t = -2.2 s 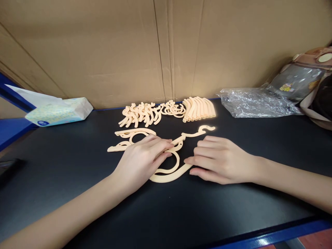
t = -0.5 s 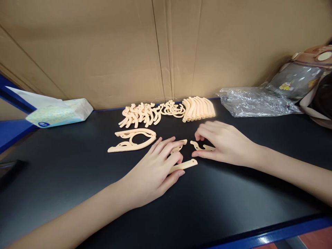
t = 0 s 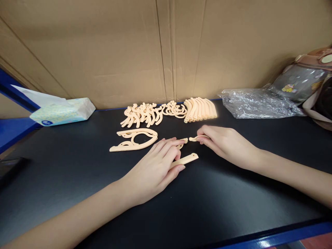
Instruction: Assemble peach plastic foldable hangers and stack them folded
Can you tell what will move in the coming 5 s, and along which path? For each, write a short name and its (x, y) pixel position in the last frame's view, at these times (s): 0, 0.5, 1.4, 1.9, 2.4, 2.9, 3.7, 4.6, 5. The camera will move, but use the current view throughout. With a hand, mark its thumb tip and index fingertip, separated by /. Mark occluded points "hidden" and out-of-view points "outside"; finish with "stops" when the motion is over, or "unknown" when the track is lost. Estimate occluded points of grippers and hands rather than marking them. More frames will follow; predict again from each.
peach foldable hanger: (177, 154) (177, 154) (177, 152) (177, 151) (179, 151) (181, 153) (181, 153) (174, 162) (172, 160)
small peach hanger clip: (198, 138) (199, 142) (196, 146) (199, 146) (199, 150) (199, 153) hidden (207, 161) (190, 148)
left hand: (182, 165)/(177, 168) (180, 164)/(177, 167) (179, 160)/(175, 163) (178, 160)/(174, 164) (179, 163)/(180, 165) (180, 165)/(179, 166) (180, 166)/(180, 166) (168, 152)/(181, 147) (165, 146)/(176, 145)
right hand: (199, 139)/(202, 142) (198, 144)/(200, 144) (196, 147)/(198, 155) (192, 155)/(197, 159) (193, 156)/(202, 162) (196, 158)/(203, 157) (195, 159)/(204, 157) (207, 166)/(203, 170) (202, 161)/(193, 165)

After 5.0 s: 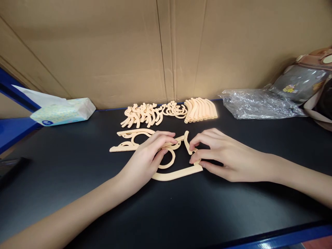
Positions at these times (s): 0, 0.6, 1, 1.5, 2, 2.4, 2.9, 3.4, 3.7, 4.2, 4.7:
peach foldable hanger: (172, 160) (168, 161) (167, 160) (173, 161) (178, 162) (180, 157) (185, 160) (191, 164) (187, 167) (188, 167) (182, 155)
small peach hanger clip: (190, 149) (190, 163) (185, 170) (187, 161) (189, 152) (191, 146) hidden hidden hidden hidden hidden
left hand: (165, 147)/(176, 145) (156, 137)/(168, 139) (156, 137)/(167, 138) (162, 145)/(173, 143) (170, 153)/(177, 151) (168, 151)/(178, 148) (168, 154)/(180, 146) (175, 170)/(185, 145) (183, 189)/(184, 141) (181, 183)/(187, 143) (180, 173)/(183, 136)
right hand: (203, 162)/(194, 166) (201, 190)/(205, 175) (203, 179)/(205, 182) (203, 174)/(198, 180) (205, 161)/(188, 167) (200, 147)/(189, 146) (199, 148)/(190, 149) (196, 147)/(189, 148) (194, 174)/(186, 156) (195, 152)/(197, 148) (193, 148)/(208, 154)

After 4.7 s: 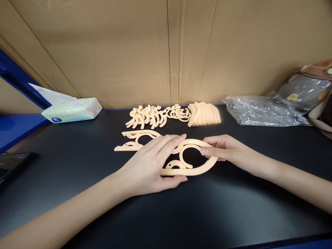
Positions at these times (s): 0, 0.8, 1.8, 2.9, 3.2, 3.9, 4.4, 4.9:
peach foldable hanger: (187, 158) (168, 148) (141, 137) stops
peach foldable hanger: (135, 141) (135, 141) (135, 141) (135, 141) (135, 141) (135, 141) (142, 142) (141, 142)
left hand: (184, 175)/(188, 139) (173, 162)/(177, 130) (147, 147)/(148, 125) (146, 147)/(150, 125) (142, 151)/(147, 122) (128, 145)/(135, 120) (126, 146)/(134, 117) (122, 144)/(133, 117)
right hand: (198, 152)/(212, 158) (201, 141)/(203, 158) (202, 152)/(204, 158) stops

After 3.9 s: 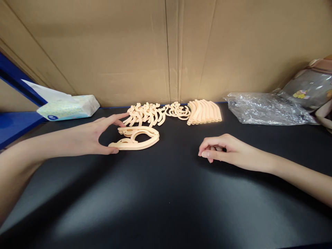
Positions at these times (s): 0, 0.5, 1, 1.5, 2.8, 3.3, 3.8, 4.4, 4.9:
pair of long peach hanger arms: hidden hidden hidden hidden hidden hidden (214, 111) (220, 108) (212, 99)
left hand: (122, 145)/(130, 118) (120, 146)/(129, 115) (117, 144)/(129, 115) (115, 141)/(126, 114) (118, 139)/(130, 115) (162, 151)/(170, 132) (175, 174)/(185, 150) (173, 173)/(183, 148) (173, 172)/(182, 148)
right hand: (202, 155)/(203, 160) (201, 155)/(202, 161) (201, 155)/(203, 161) (202, 157)/(203, 161) (203, 156)/(204, 160) (218, 114)/(218, 116) (214, 107)/(216, 104) (214, 105)/(217, 101) (216, 103)/(218, 90)

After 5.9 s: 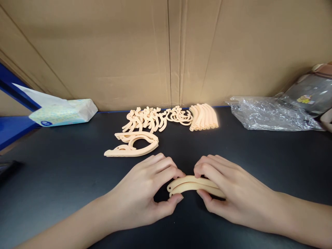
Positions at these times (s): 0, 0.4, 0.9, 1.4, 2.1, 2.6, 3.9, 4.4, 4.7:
peach hanger hook: hidden hidden hidden hidden (176, 111) (173, 156) stops
left hand: (179, 193)/(186, 183) (180, 195)/(188, 183) (180, 190)/(184, 180) (163, 168)/(157, 180) (164, 167)/(162, 174) (164, 169)/(162, 175) (156, 115)/(151, 112) (152, 110)/(151, 111) (151, 115)/(148, 115)
right hand: (204, 187)/(200, 186) (203, 187)/(201, 189) (198, 185)/(198, 177) (190, 120)/(189, 119) (183, 119)/(185, 121) (181, 167)/(187, 172) (172, 139)/(165, 132) (164, 135)/(159, 132) (161, 136)/(159, 132)

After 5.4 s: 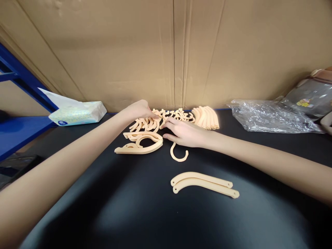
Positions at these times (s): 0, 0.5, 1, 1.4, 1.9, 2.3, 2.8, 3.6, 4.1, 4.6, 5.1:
pair of small peach hanger clips: (156, 120) (157, 108) (173, 125) (197, 140) (206, 146) (202, 147) (203, 151) (212, 145) (212, 146) (209, 147) (209, 147)
left hand: (159, 119)/(152, 119) (161, 106)/(157, 105) (179, 117)/(179, 117) (201, 140)/(193, 135) (201, 157)/(195, 159) (190, 150)/(185, 160) (188, 153)/(190, 157) (196, 168)/(197, 148) (191, 158)/(193, 149) (185, 158)/(185, 158) (181, 162)/(180, 162)
right hand: (165, 135)/(162, 129) (164, 135)/(161, 131) (180, 111)/(176, 108) (201, 126)/(200, 125) (211, 132)/(209, 131) (212, 141)/(210, 140) (210, 149)/(206, 146) (216, 141)/(213, 141) (215, 141)/(214, 142) (216, 138)/(213, 137) (215, 151)/(211, 152)

